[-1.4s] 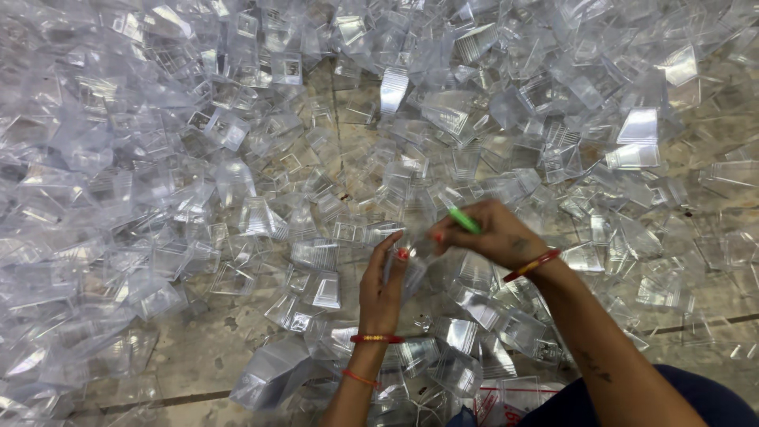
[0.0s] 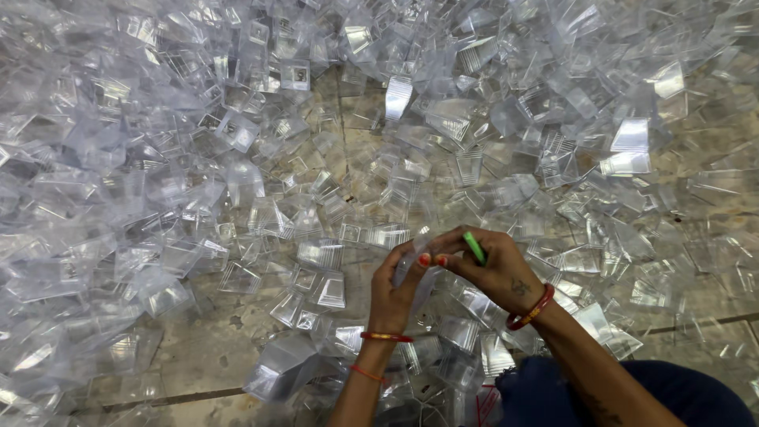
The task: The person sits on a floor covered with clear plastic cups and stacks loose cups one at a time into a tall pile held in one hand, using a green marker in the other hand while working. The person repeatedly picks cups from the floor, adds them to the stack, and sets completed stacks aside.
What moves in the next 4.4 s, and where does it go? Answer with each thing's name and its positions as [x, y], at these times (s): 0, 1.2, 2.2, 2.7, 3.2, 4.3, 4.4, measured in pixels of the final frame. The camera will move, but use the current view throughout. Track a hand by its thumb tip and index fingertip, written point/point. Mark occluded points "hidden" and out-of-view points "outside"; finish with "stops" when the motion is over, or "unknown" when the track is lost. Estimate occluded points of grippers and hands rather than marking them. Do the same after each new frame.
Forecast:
clear ribbed plastic cup: [414, 263] [404, 268] [407, 273] [403, 272] [408, 273] [402, 272] [400, 271]
green marker: [473, 247] [457, 261] [458, 256] [461, 269] [459, 256] [458, 266] [458, 266]
left hand: [425, 257]/[418, 238] [403, 268]/[405, 237] [418, 279]/[398, 230] [417, 279]/[389, 231] [420, 283]/[396, 233] [417, 280]/[385, 234] [417, 278]/[383, 235]
right hand: [444, 258]/[436, 245] [430, 271]/[465, 278] [438, 287]/[463, 274] [440, 276]/[455, 277] [441, 285]/[464, 269] [437, 271]/[455, 273] [438, 270]/[455, 276]

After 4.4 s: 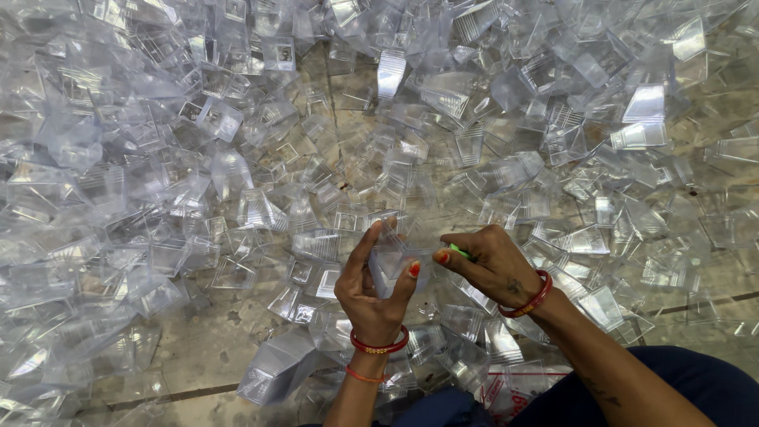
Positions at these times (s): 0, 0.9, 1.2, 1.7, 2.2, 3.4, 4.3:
clear ribbed plastic cup: [397, 260] [417, 262] [423, 256] [426, 259] [426, 262] [413, 263] [412, 267]
green marker: [459, 251] [460, 224] [461, 223] [461, 226] [460, 229] [453, 235] [450, 239]
left hand: [415, 266]/[378, 222] [412, 273]/[407, 213] [415, 274]/[408, 213] [401, 266]/[401, 215] [400, 266]/[402, 215] [387, 250]/[398, 210] [386, 248]/[398, 211]
right hand: [438, 256]/[457, 261] [438, 229]/[435, 234] [438, 228]/[441, 239] [435, 233]/[430, 241] [434, 236]/[430, 243] [425, 244]/[421, 248] [421, 247]/[422, 253]

